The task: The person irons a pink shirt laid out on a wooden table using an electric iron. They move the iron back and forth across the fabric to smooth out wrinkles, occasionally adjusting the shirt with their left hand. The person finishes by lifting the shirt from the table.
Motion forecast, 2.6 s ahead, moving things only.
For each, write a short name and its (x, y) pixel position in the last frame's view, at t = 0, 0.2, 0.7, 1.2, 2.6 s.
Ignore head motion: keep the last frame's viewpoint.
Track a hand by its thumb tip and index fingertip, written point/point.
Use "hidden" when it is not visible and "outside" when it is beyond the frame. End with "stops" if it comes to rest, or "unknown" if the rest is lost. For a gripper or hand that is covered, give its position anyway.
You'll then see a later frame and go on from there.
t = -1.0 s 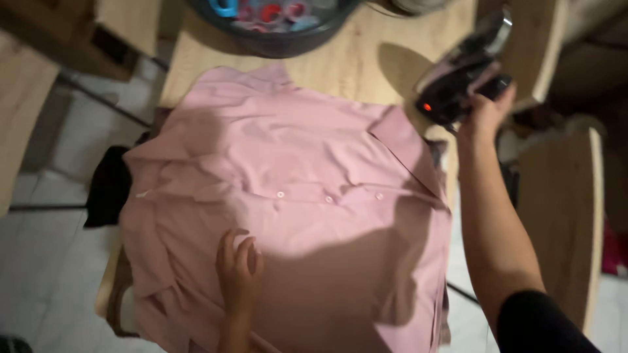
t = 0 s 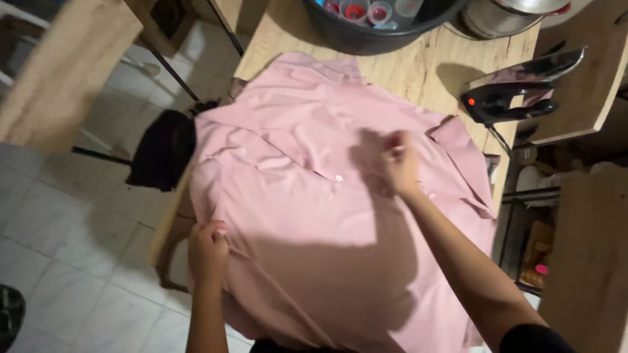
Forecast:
pink button-up shirt: (339, 206) (338, 207) (357, 207) (384, 274) outside
left hand: (219, 234)/(223, 228) (213, 236)/(217, 227) (200, 237)/(205, 227) (331, 220)/(355, 228) outside
right hand: (387, 151)/(386, 140) (292, 154)/(295, 139) (302, 110)/(296, 95) outside outside

